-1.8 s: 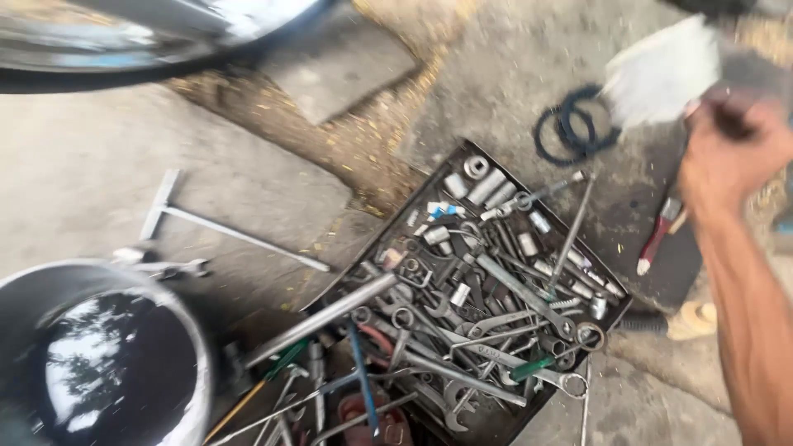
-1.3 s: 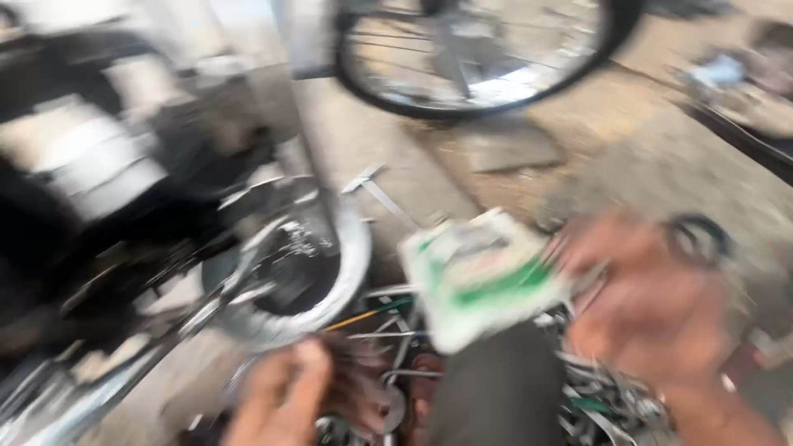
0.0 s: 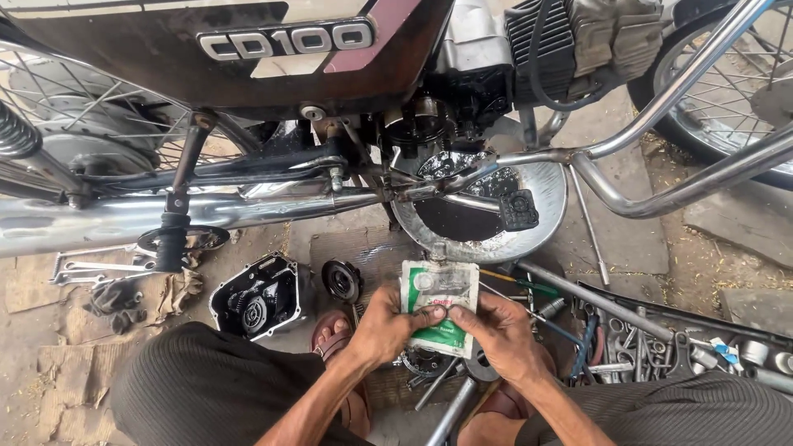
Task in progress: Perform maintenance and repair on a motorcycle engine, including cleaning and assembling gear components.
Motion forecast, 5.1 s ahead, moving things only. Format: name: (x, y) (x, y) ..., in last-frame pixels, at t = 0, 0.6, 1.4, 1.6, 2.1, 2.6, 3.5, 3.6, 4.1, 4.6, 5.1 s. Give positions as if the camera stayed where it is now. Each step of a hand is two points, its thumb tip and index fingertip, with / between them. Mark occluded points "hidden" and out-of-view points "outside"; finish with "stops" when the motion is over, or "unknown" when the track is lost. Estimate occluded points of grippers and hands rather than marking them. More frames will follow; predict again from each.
green and white grease pouch: (440, 306) (448, 317) (431, 335) (429, 336) (428, 338) (427, 333) stops
small white pouch cap: (439, 253) (448, 262) (459, 299) (470, 306) (468, 312) (466, 318) (472, 310) (469, 314) (467, 317) (469, 317) (465, 323)
left hand: (442, 317)/(444, 313) (446, 313)/(445, 319) (427, 324)/(433, 305) (418, 324)/(431, 307) (414, 324)/(429, 303) (433, 313)/(427, 312) (434, 311)/(428, 311) (434, 310)/(427, 310) (431, 305)/(426, 308) (432, 308)/(428, 299) (431, 306)/(425, 298)
right hand: (458, 313)/(453, 309) (462, 310)/(454, 306) (463, 301)/(464, 295) (461, 306)/(452, 289) (466, 310)/(461, 298) (463, 334)/(456, 283) (463, 325)/(460, 275) (463, 326)/(459, 275) (460, 332)/(454, 287) (459, 330)/(456, 277) (458, 331)/(456, 277)

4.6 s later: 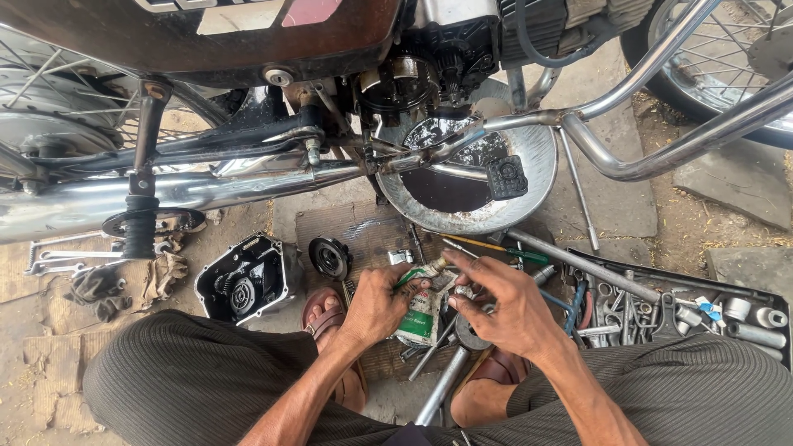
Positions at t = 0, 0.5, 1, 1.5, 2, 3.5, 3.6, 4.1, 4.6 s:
left hand: (424, 283)/(420, 274) (423, 282)/(417, 274) (424, 279)/(415, 273) (425, 281)/(416, 278) (419, 278)/(416, 273) (414, 285)/(416, 269) (416, 283)/(417, 269) (415, 291)/(423, 279) (420, 297)/(419, 251)
right hand: (453, 305)/(448, 251) (451, 306)/(449, 251) (444, 317)/(444, 248) (441, 322)/(448, 247) (443, 321)/(442, 263) (451, 308)/(452, 258) (450, 312)/(448, 261) (456, 291)/(467, 245) (459, 284)/(462, 239)

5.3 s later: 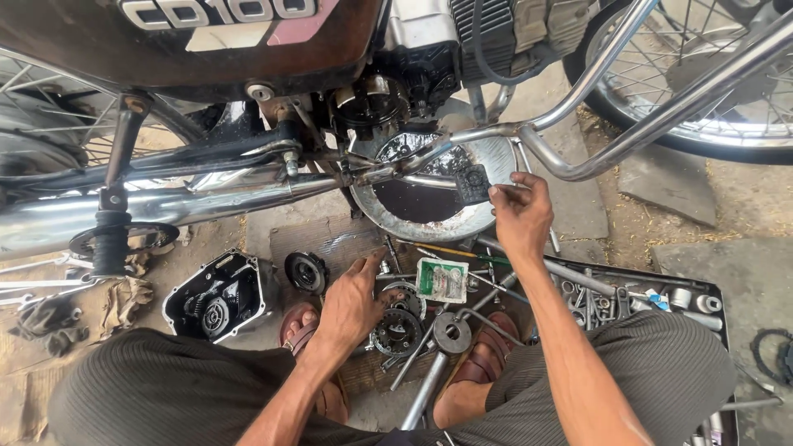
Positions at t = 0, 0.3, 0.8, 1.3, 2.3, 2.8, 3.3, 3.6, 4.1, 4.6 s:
small metal pin: (512, 187) (514, 187) (459, 226) (400, 270) (378, 270) (377, 269) stops
left hand: (402, 297)/(380, 247) (402, 295)/(380, 246) (408, 280)/(401, 260) (400, 280)/(396, 263) (386, 268)/(382, 262) (383, 265)/(383, 258) (383, 269)/(384, 265) stops
right hand: (497, 191)/(514, 176) (497, 188)/(520, 174) (438, 256)/(448, 233) (414, 275)/(422, 247) (409, 288)/(398, 258) (414, 284)/(397, 255) (415, 286)/(398, 254) (408, 294)/(391, 256) stops

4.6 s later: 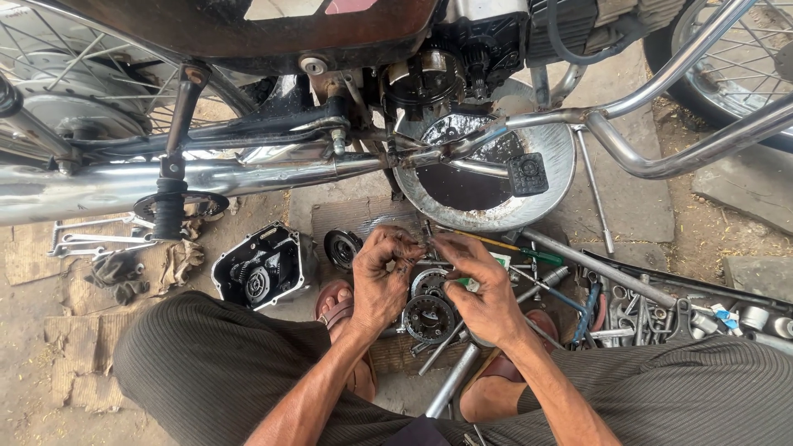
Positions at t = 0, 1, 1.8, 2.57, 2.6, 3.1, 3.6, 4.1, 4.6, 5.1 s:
left hand: (421, 256)/(420, 256) (411, 103)/(403, 100) (425, 98)/(414, 94) (401, 85)/(407, 101) (401, 86)/(407, 101) (477, 134)/(470, 146) (536, 200)/(535, 184) (519, 208)/(516, 202) (476, 244)/(478, 248) (472, 255)/(471, 243)
right hand: (448, 285)/(432, 244) (478, 273)/(470, 228) (478, 272)/(473, 225) (479, 272)/(472, 224) (478, 272)/(472, 224) (482, 270)/(476, 230) (482, 278)/(481, 246) (499, 259)/(503, 247) (496, 253)/(506, 221) (489, 255)/(497, 228)

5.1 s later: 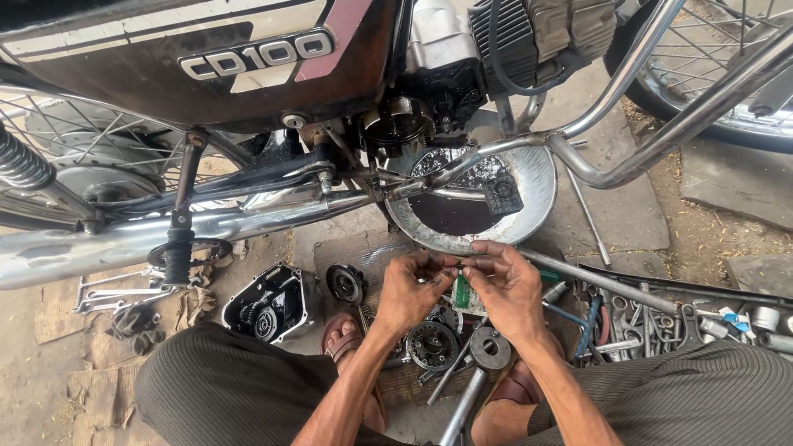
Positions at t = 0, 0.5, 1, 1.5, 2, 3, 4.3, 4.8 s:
small metal pin: (456, 265) (453, 261) (444, 260) (443, 257) (442, 254) (438, 257) hidden hidden
left hand: (453, 274)/(452, 263) (451, 267)/(451, 261) (448, 266)/(439, 252) (443, 264)/(439, 252) (441, 256)/(437, 252) (437, 258)/(436, 256) (396, 167)/(382, 134) (386, 170)/(382, 128)
right hand: (470, 273)/(475, 246) (467, 272)/(472, 245) (468, 291)/(458, 247) (464, 294)/(454, 252) (460, 297)/(451, 243) (460, 295)/(449, 247) (417, 133)/(430, 131) (401, 127)/(407, 130)

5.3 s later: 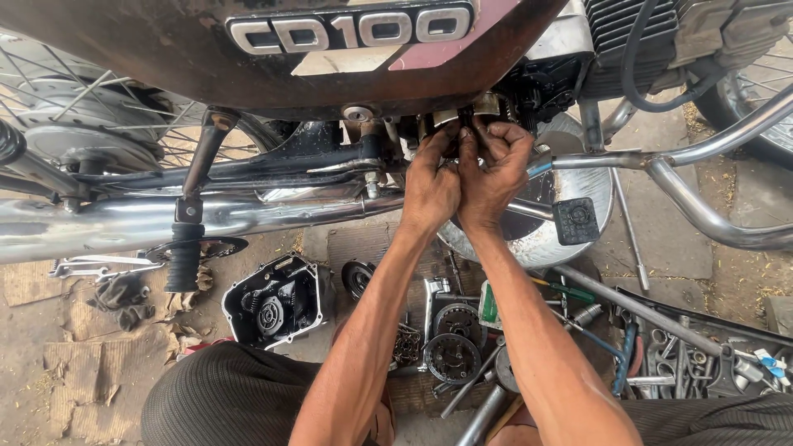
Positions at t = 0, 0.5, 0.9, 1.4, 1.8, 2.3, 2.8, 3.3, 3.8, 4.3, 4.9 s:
small metal pin: hidden hidden hidden (516, 294) (501, 281) (497, 284) (500, 287) (493, 276) (495, 279) (497, 290) hidden
left hand: (447, 167)/(446, 129) (448, 175)/(450, 132) (484, 190)/(482, 156) (528, 327)/(515, 287) (494, 304)/(486, 273) (490, 298)/(497, 278) (497, 300)/(507, 285) (481, 282)/(491, 267) (486, 286)/(497, 272) (500, 302)/(509, 289) (494, 210)/(492, 202)
right hand: (468, 133)/(493, 128) (489, 186)/(512, 181) (588, 195)/(637, 172) (531, 295)/(543, 271) (529, 325)/(525, 286) (523, 350)/(515, 292) (525, 339)/(526, 284) (511, 350)/(518, 303) (508, 346)/(513, 298) (528, 325)/(517, 277) (532, 313)/(564, 240)

